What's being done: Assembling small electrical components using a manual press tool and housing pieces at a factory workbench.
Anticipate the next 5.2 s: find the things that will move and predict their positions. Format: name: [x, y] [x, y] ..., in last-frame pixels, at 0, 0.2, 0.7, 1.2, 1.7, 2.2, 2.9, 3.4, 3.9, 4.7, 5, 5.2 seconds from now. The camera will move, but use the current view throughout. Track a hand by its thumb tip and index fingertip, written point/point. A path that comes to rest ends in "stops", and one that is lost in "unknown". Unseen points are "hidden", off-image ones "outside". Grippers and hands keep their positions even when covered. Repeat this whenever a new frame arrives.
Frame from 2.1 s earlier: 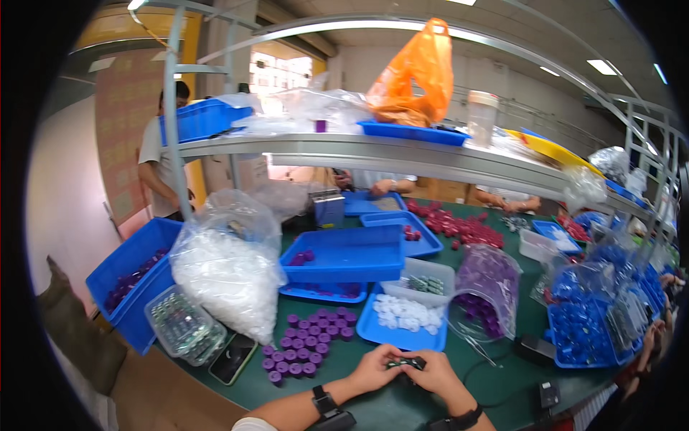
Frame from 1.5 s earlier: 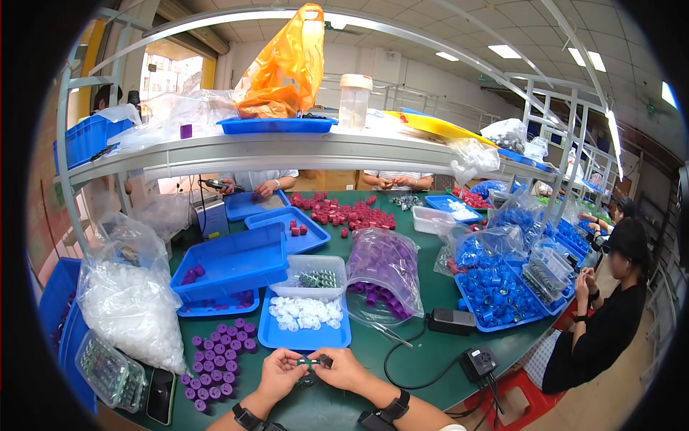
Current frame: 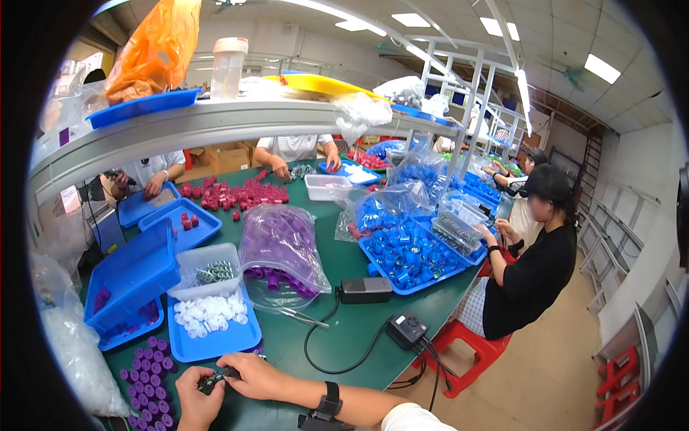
black rod-shaped press tool: [231, 373] [232, 368] [234, 372] [232, 369] [232, 371] [236, 370] [253, 358] [253, 363] [283, 337] [278, 339] [268, 356] [270, 359]
small green wired circuit board: [214, 378] [212, 375] [216, 379] [214, 376] [217, 371] [224, 369] [224, 366] [229, 370] [252, 332] [251, 334] [237, 359] [238, 362]
white plastic disc: hidden hidden hidden hidden hidden hidden hidden hidden hidden [205, 334] [217, 358] [224, 361]
left hand: [219, 383]/[210, 378] [218, 378]/[210, 375] [223, 383]/[216, 374] [223, 377]/[212, 372] [220, 377]/[212, 368] [226, 371]/[219, 367] [221, 375]/[217, 359] [224, 372]/[226, 365] [200, 331]/[199, 325] [207, 336]/[202, 332] [218, 359]/[217, 353] [225, 365]/[223, 358]
right hand: [228, 377]/[220, 361] [228, 375]/[221, 361] [232, 373]/[220, 357] [230, 373]/[224, 362] [225, 377]/[212, 363] [236, 372]/[230, 362] [234, 367]/[229, 357] [232, 365]/[229, 358] [257, 328]/[255, 324] [255, 333]/[253, 328] [241, 357]/[242, 353] [243, 360]/[245, 357]

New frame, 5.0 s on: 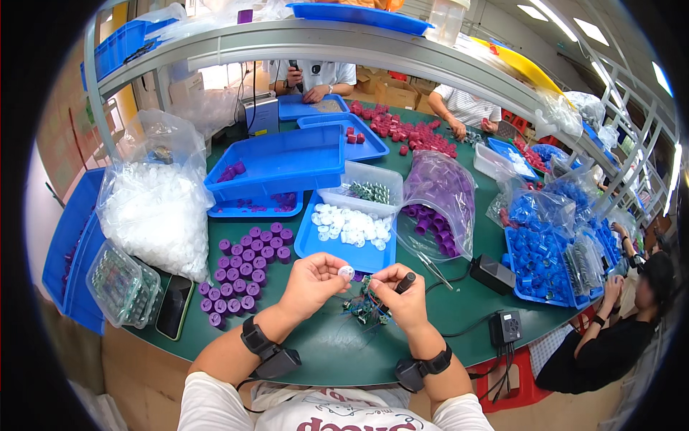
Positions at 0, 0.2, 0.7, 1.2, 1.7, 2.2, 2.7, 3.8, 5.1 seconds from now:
black rod-shaped press tool: [397, 293] [396, 296] [394, 296] [394, 313] [388, 331] [396, 329] [396, 330] [410, 327] [395, 339]
small green wired circuit board: [366, 282] [364, 285] [364, 288] [363, 295] [367, 316] [371, 313] [369, 316] hidden [342, 339]
white plastic disc: [346, 273] [351, 279] [359, 285] [361, 292] [365, 315] [369, 311] hidden hidden hidden
purple cylindrical housing: hidden hidden hidden hidden hidden [316, 275] [354, 312] [391, 340] [341, 339]
left hand: [347, 274]/[348, 268] [351, 282]/[351, 275] [358, 290]/[361, 284] [352, 305]/[356, 294] [296, 270]/[310, 259] [313, 273]/[318, 266] [346, 325]/[354, 300] [385, 348]/[397, 321] [340, 349]/[344, 333]
right hand: [372, 282]/[374, 279] [371, 286]/[373, 284] [369, 290]/[373, 291] [368, 301]/[374, 283] [379, 319]/[376, 317] [384, 319]/[379, 317] [373, 319]/[368, 316] [403, 334]/[388, 333] [440, 311]/[405, 348]

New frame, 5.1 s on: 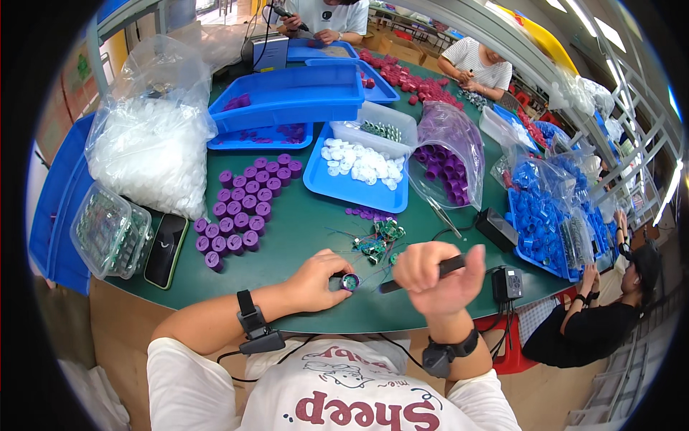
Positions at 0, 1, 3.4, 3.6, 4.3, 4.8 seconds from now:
black rod-shaped press tool: [425, 274] [360, 275] [368, 254] [388, 254] [422, 232] [407, 237]
small green wired circuit board: hidden hidden hidden [378, 254] [396, 221] [382, 222]
white plastic disc: hidden hidden hidden hidden [374, 209] [360, 221]
left hand: [347, 294]/[353, 275] [350, 297]/[347, 280] [329, 212]/[329, 203] [358, 185]/[356, 176] [369, 212]/[374, 203] [359, 221]/[363, 215]
right hand: [475, 244]/[434, 285] [373, 262]/[371, 285] [374, 257]/[365, 250] [387, 257]/[381, 249] [401, 224]/[401, 216] [385, 225]/[382, 215]

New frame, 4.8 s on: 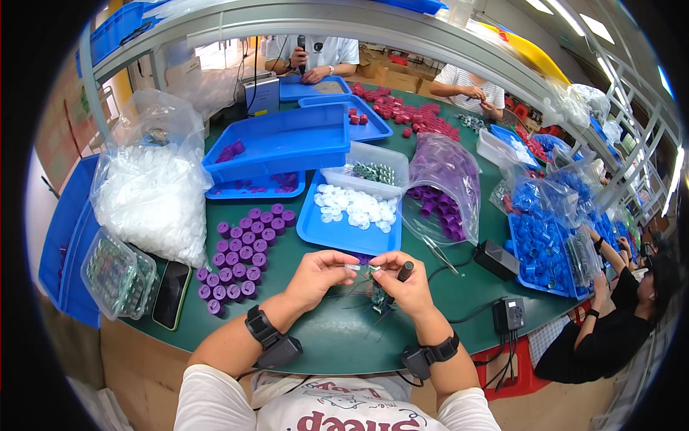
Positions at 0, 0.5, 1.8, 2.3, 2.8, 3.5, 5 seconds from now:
black rod-shaped press tool: [397, 282] [402, 281] [388, 300] [391, 298] [394, 306] [394, 306] [422, 300]
small green wired circuit board: [372, 269] [373, 269] [368, 273] [371, 274] [376, 287] [372, 289] hidden
white plastic disc: [352, 267] [352, 268] [360, 273] [367, 272] [373, 286] [368, 288] hidden
left hand: [350, 268]/[355, 261] [350, 271]/[350, 267] [355, 281]/[360, 271] [356, 283]/[358, 273] [268, 271]/[259, 256] [265, 266]/[267, 252] [398, 326]/[398, 304]
right hand: [375, 272]/[372, 262] [375, 270]/[374, 265] [370, 278]/[374, 278] [385, 278]/[376, 270] [389, 289]/[386, 288] [385, 291]/[380, 290] [410, 304]/[398, 303]

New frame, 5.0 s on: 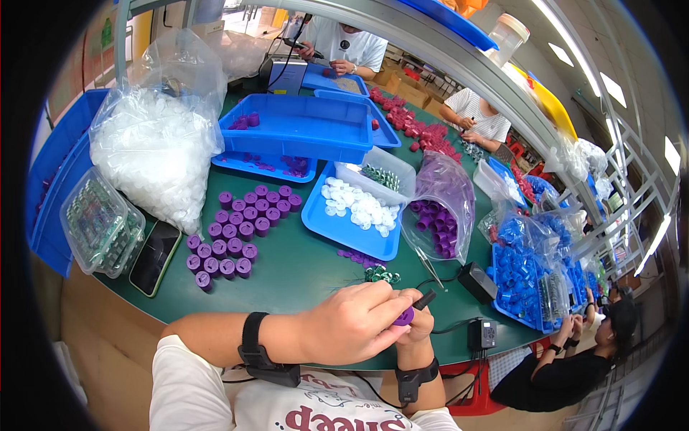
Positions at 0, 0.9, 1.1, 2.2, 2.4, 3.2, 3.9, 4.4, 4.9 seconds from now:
black rod-shaped press tool: [420, 305] [412, 335] [407, 341] [396, 330] [371, 326] [341, 304] [334, 300] [415, 280] [419, 280]
purple cylindrical housing: [403, 316] [407, 320] [404, 316] [366, 306] [346, 307] [324, 307] [322, 301] [302, 259] [262, 103]
left hand: [405, 325]/[411, 304] [406, 332]/[411, 310] [404, 326]/[410, 306] [364, 316]/[367, 297] [346, 318]/[351, 299] [330, 318]/[327, 303] [331, 310]/[323, 297] [295, 243]/[302, 254] [268, 106]/[262, 105]
right hand: [407, 307]/[397, 305] [423, 315]/[408, 321] [425, 317]/[409, 324] [378, 314]/[372, 303] [348, 323]/[346, 309] [358, 288]/[349, 312] [360, 276]/[354, 298] [464, 260]/[432, 284] [390, 284]/[390, 281]

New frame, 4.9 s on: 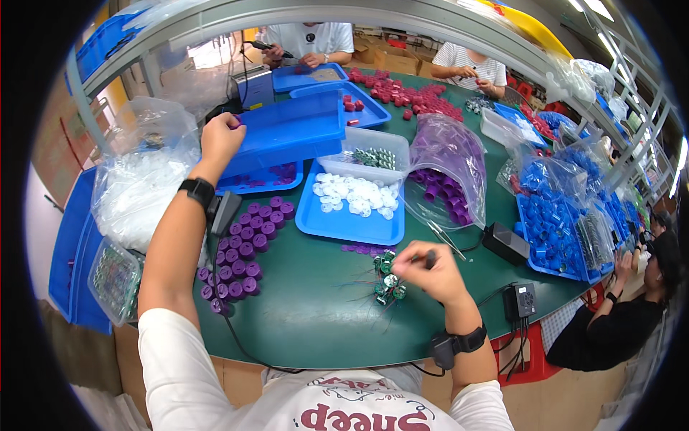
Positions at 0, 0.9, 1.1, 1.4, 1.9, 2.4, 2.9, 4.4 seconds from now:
black rod-shaped press tool: [428, 261] [433, 280] [458, 269] [447, 272] [412, 280] [412, 279] [417, 295] [399, 304]
small green wired circuit board: hidden [420, 282] [431, 261] [419, 254] [383, 261] [384, 263] [386, 273] [379, 288]
white plastic disc: hidden hidden hidden [350, 208] [367, 255] [374, 261] [381, 273] [375, 288]
left hand: [240, 126]/[235, 126] [354, 213]/[352, 202] [356, 212]/[350, 203] [353, 210]/[349, 205] [366, 260]/[369, 257] [373, 268]/[374, 261] [375, 285]/[377, 274] [275, 255]/[266, 239]
right hand: [397, 270]/[398, 267] [429, 286]/[427, 279] [437, 261]/[437, 259] [427, 254]/[423, 252] [389, 265]/[391, 263] [388, 267]/[390, 268] [387, 279]/[391, 269] [388, 293]/[387, 292]

